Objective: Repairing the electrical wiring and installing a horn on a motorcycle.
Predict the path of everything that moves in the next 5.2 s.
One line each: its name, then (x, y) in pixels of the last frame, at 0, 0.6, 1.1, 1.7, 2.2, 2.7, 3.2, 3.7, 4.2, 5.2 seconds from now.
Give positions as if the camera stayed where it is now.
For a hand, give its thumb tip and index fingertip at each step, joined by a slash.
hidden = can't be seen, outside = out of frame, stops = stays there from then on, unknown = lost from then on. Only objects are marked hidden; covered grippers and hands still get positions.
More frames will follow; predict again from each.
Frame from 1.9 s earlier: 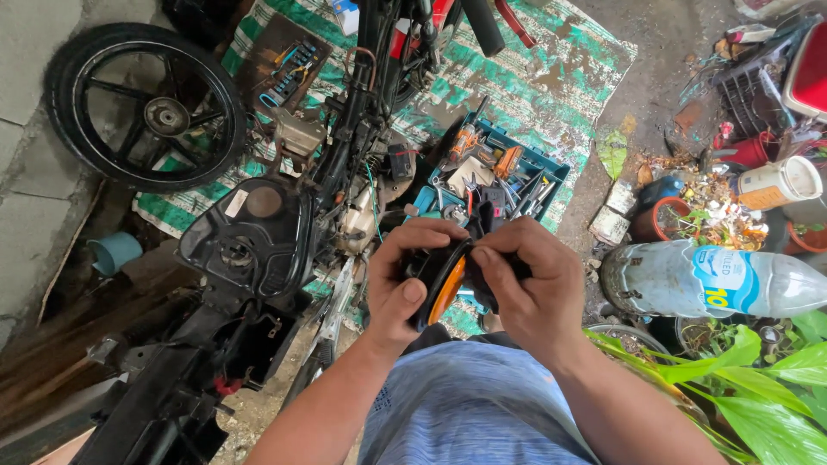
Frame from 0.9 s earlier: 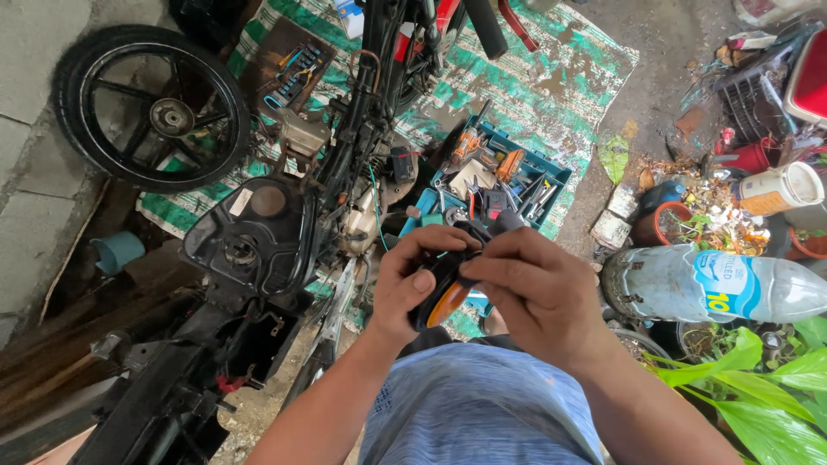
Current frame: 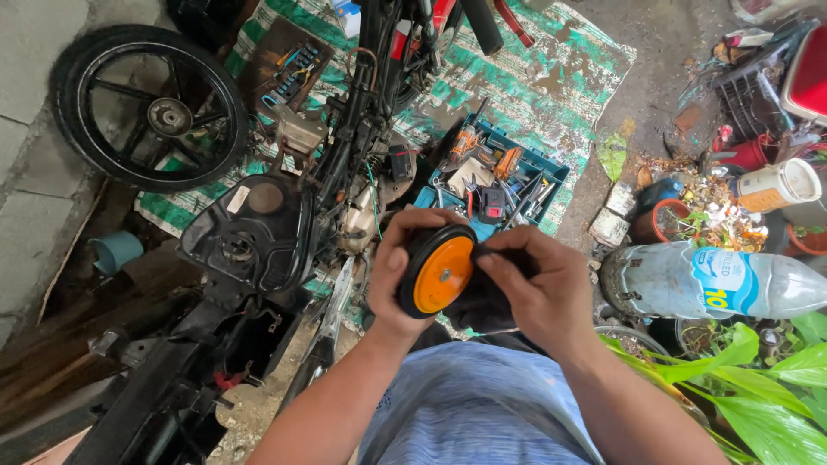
orange and black round horn: (439, 271) (450, 267) (453, 274) (450, 279) (445, 272) (455, 281) (444, 299) (444, 279) (453, 277) (462, 258)
black cloth rag: (487, 297) (485, 232) (487, 289) (473, 235) (487, 292) (481, 306) (476, 275) (466, 282) (485, 279) (487, 260)
left hand: (396, 254)/(439, 227) (444, 226)/(456, 233) (446, 227)/(460, 230) (451, 232)/(464, 238) (423, 244)/(451, 226) (411, 274)/(465, 218) (406, 248)/(444, 258) (425, 243)/(450, 233) (441, 252)/(461, 241) (436, 230)/(466, 224)
right hand: (483, 261)/(483, 252) (456, 296)/(431, 298) (489, 243)/(477, 237) (474, 263)/(461, 261) (478, 252)/(473, 251) (482, 255)/(481, 251) (460, 268)/(461, 262) (472, 280)/(463, 275) (492, 250)/(479, 249) (461, 292)/(447, 295)

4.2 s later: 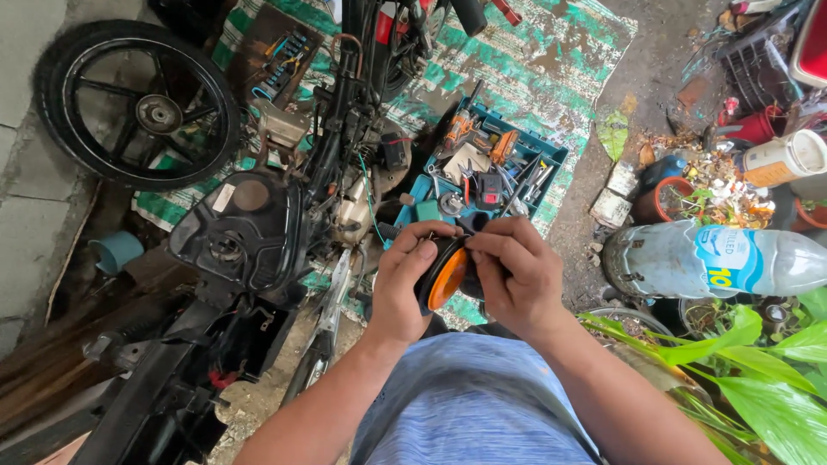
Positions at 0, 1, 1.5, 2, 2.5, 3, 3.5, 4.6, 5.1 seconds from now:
orange and black round horn: (443, 274) (452, 254) (422, 251) (434, 249) (434, 267) (449, 273) (459, 314) (464, 253) (430, 281)
black cloth rag: (474, 274) (476, 254) (512, 308) (475, 305) (479, 297) (497, 296) (481, 261) (469, 305) (485, 277)
left hand: (429, 250)/(449, 237) (424, 228)/(453, 219) (376, 212)/(413, 203) (380, 233)/(412, 203) (386, 257)/(423, 224) (407, 237)/(448, 228) (448, 206)/(499, 251) (413, 232)/(444, 204) (407, 237)/(445, 236)
right hand: (480, 244)/(466, 244) (452, 289)/(438, 293) (542, 289)/(537, 274) (480, 273)/(485, 264) (475, 246)/(481, 240) (493, 253)/(496, 249) (449, 280)/(443, 270) (497, 232)/(478, 230) (468, 258)/(468, 250)

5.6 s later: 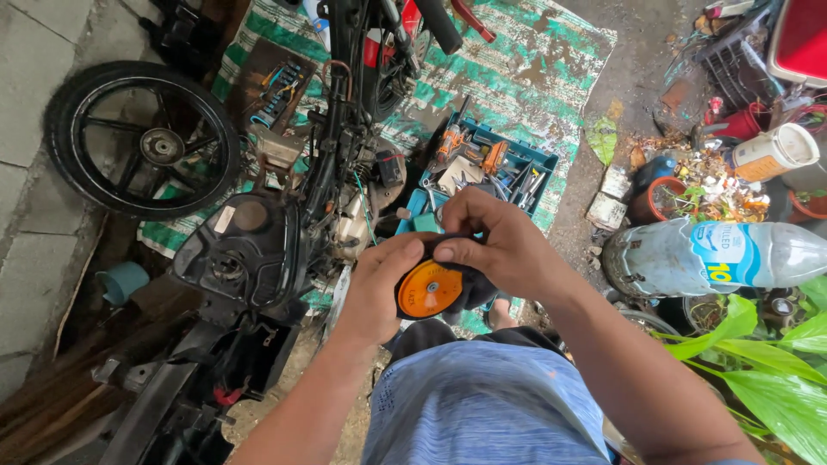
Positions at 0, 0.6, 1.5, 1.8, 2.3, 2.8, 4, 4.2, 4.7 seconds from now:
orange and black round horn: (430, 285) (436, 231) (445, 278) (431, 255) (417, 226) (412, 211) (435, 223) (435, 240) (440, 255)
black cloth rag: (474, 287) (459, 283) (490, 256) (479, 272) (452, 310) (583, 241) (530, 259) (525, 272) (481, 271)
left hand: (412, 246)/(435, 242) (386, 234)/(398, 187) (403, 225)/(452, 236) (370, 219)/(423, 208) (351, 223)/(390, 203) (353, 210)/(389, 181) (361, 205)/(411, 169) (355, 214)/(425, 177) (376, 236)/(436, 204)
right hand: (439, 252)/(451, 235) (475, 233)/(476, 242) (455, 238)/(467, 232) (462, 224)/(469, 226) (453, 267)/(460, 276) (665, 251)/(624, 203) (550, 256)/(536, 243) (547, 257)/(543, 247) (492, 246)/(485, 244)

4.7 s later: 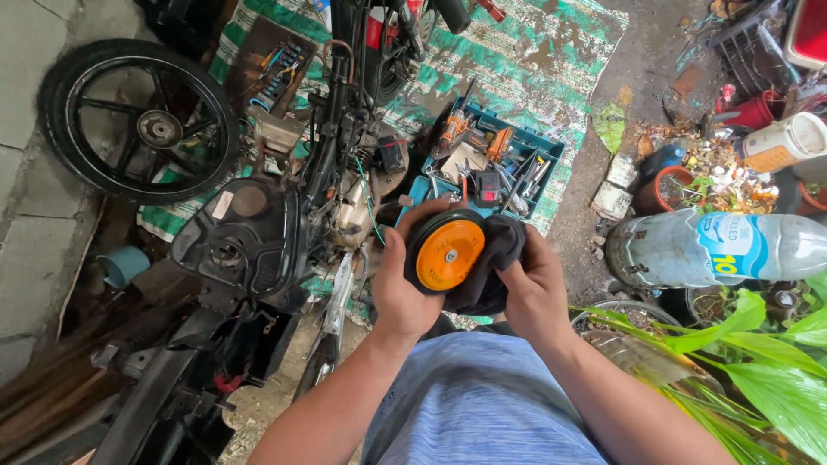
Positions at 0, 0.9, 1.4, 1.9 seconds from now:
orange and black round horn: (448, 252) (456, 246) (445, 211) (450, 214)
black cloth rag: (488, 269) (501, 245) (468, 284) (470, 271)
left hand: (385, 231)/(446, 200) (383, 222)/(458, 194) (389, 222)/(423, 171) (409, 222)/(426, 173)
right hand: (500, 245)/(493, 243) (486, 234)/(488, 235) (460, 271)/(461, 259) (472, 287)/(466, 286)

